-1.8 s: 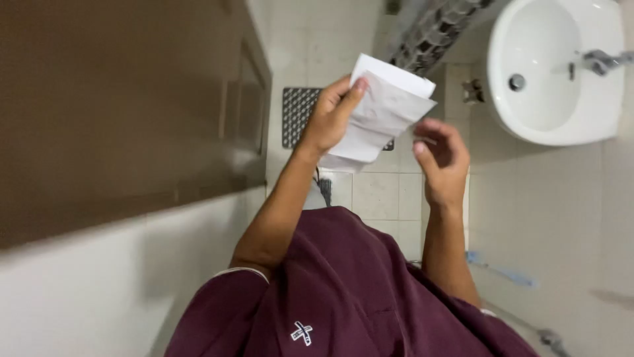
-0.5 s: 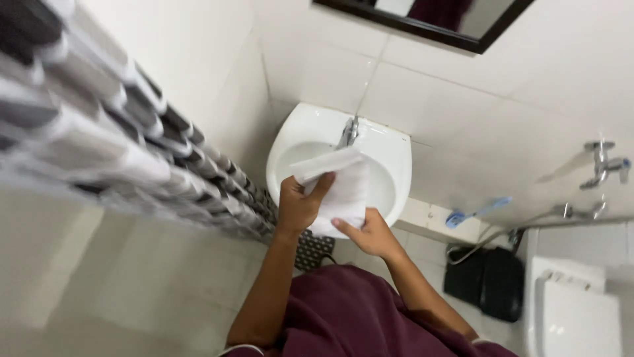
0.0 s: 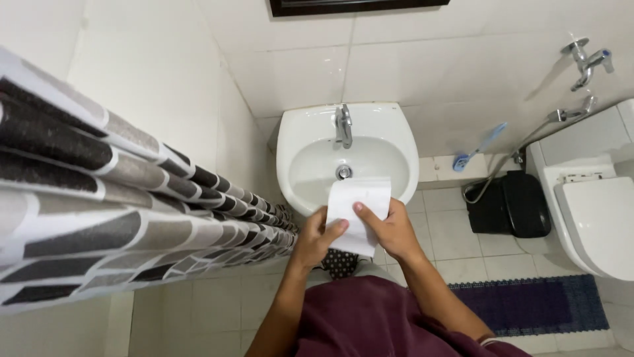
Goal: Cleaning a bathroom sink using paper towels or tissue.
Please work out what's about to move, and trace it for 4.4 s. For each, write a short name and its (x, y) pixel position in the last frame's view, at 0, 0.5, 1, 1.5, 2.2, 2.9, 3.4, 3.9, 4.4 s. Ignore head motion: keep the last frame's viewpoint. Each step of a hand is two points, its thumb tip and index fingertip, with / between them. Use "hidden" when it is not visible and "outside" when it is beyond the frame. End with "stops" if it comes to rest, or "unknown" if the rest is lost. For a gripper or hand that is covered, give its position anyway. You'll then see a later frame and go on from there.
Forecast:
white paper towel: (358, 212) (368, 214) (392, 228) (387, 244) (383, 202) (389, 204) (390, 198) (326, 215) (359, 213)
left hand: (345, 223)/(344, 207) (373, 227)/(372, 213) (388, 246)/(383, 213) (381, 248)/(384, 236) (370, 212)/(365, 199) (366, 220)/(364, 208) (355, 202)/(352, 195) (324, 201)/(318, 196) (311, 194)/(308, 189)
right hand: (357, 208)/(354, 205) (383, 224)/(409, 184) (397, 232)/(397, 221) (384, 243)/(378, 211) (414, 210)/(394, 195) (389, 208)/(389, 200) (395, 198)/(392, 184) (335, 218)/(331, 205) (370, 218)/(363, 209)

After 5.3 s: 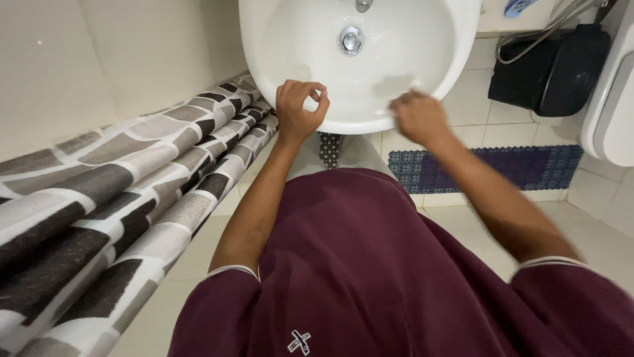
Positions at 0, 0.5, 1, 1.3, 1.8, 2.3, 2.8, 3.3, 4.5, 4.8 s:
white paper towel: (412, 89) (348, 117) (460, 20) (435, 31) (403, 45) (378, 57) (308, 80) (326, 20) hidden hidden
left hand: (322, 94)/(322, 91) (322, 85)/(322, 84) (320, 84)/(320, 84) (317, 84)/(317, 83) (315, 84)/(315, 82) (312, 85)/(313, 84) (312, 83)/(312, 83) (310, 90)/(310, 88) stops
right hand: (399, 111)/(389, 106) (344, 119)/(339, 115) (445, 64)/(451, 59) (422, 76)/(419, 73) (366, 108)/(359, 106) (380, 83)/(377, 79) (313, 87)/(307, 79) (320, 23)/(326, 12) (413, 83)/(414, 79) (311, 97)/(308, 93)

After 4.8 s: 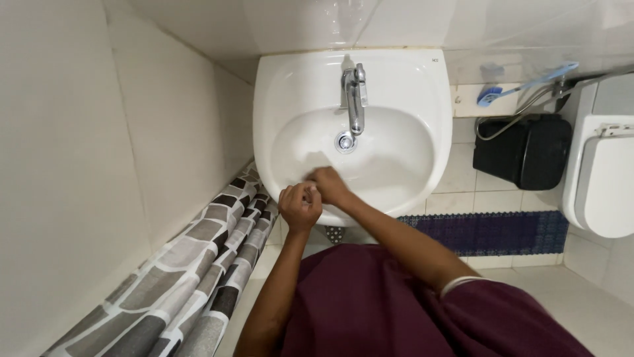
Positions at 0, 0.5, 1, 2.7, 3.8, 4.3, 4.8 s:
left hand: (311, 187)/(312, 187) (309, 186)/(309, 186) (309, 184)/(309, 185) (307, 183)/(308, 185) (311, 184)/(311, 186) (308, 185)/(308, 185) (287, 163)/(285, 167)
right hand: (312, 185)/(310, 181) (306, 131)/(307, 125) (354, 195)/(356, 192) (413, 68)/(408, 70) (366, 185)/(366, 181) (361, 183)/(357, 174) (371, 128)/(373, 124)

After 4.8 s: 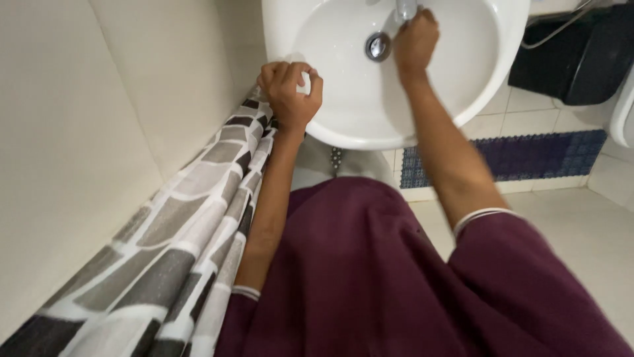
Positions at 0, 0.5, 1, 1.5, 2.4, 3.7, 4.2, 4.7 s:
white paper towel: hidden (327, 72) (418, 27) hidden hidden (363, 109) (351, 114) (310, 82)
left hand: (310, 74)/(309, 79) (309, 72)/(307, 79) (307, 72)/(305, 81) (308, 73)/(307, 82) (309, 72)/(308, 79) (318, 84)/(320, 98) (298, 86)/(288, 81) (274, 68)/(262, 56)
right hand: (408, 27)/(411, 21) (338, 76)/(331, 67) (415, 49)/(408, 43) (368, 40)/(364, 34) (428, 72)/(424, 69) (363, 112)/(360, 108) (356, 118)/(344, 108) (307, 93)/(303, 80)

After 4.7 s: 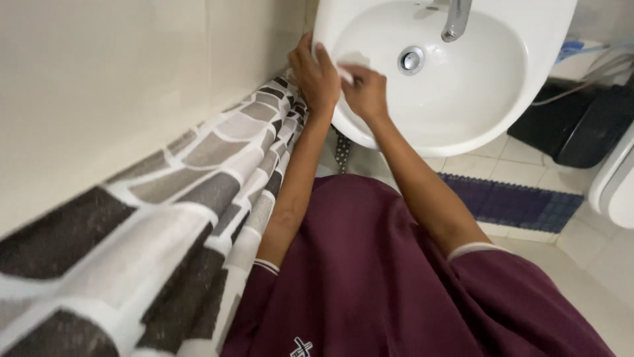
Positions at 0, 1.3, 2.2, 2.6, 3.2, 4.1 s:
white paper towel: (345, 74) (378, 29) (425, 19) (464, 27) (467, 24) outside
right hand: (340, 84)/(339, 71) (384, 20)/(391, 17) (428, 22)/(436, 16) (472, 25)/(480, 13) (458, 15)/(469, 7) (463, 16)/outside

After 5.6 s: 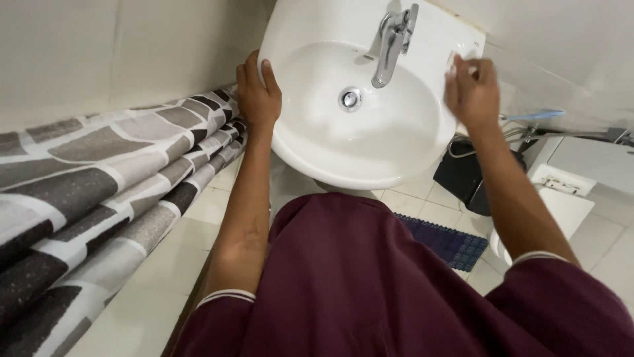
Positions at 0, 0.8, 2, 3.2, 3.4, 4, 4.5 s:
white paper towel: (457, 62) (423, 8) hidden hidden hidden hidden hidden
left hand: (266, 62)/(257, 50) (265, 64)/(256, 53) (258, 62)/(250, 51) (245, 63)/(255, 55) (243, 63)/(254, 55) (248, 60)/(258, 55) (249, 63)/(256, 55)
right hand: (451, 75)/(453, 59) (423, 34)/(419, 25) (379, 20)/(374, 28) (265, 15)/(267, 11) (259, 25)/(264, 23) (312, 141)/(315, 138) (362, 87)/(363, 90)

